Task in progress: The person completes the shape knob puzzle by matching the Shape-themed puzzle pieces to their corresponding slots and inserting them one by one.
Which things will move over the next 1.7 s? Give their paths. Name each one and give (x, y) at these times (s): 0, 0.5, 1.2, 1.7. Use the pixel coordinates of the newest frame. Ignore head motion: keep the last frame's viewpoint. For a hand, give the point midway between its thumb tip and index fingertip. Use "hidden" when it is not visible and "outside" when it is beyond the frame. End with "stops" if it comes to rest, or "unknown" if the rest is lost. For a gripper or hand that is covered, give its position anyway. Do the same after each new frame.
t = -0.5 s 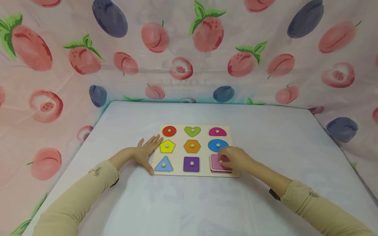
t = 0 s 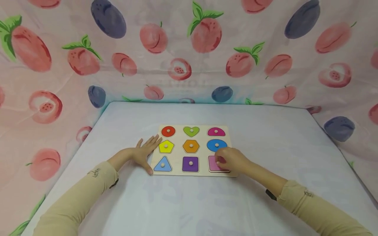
right hand: (218, 165) (218, 165) (218, 166) (228, 160)

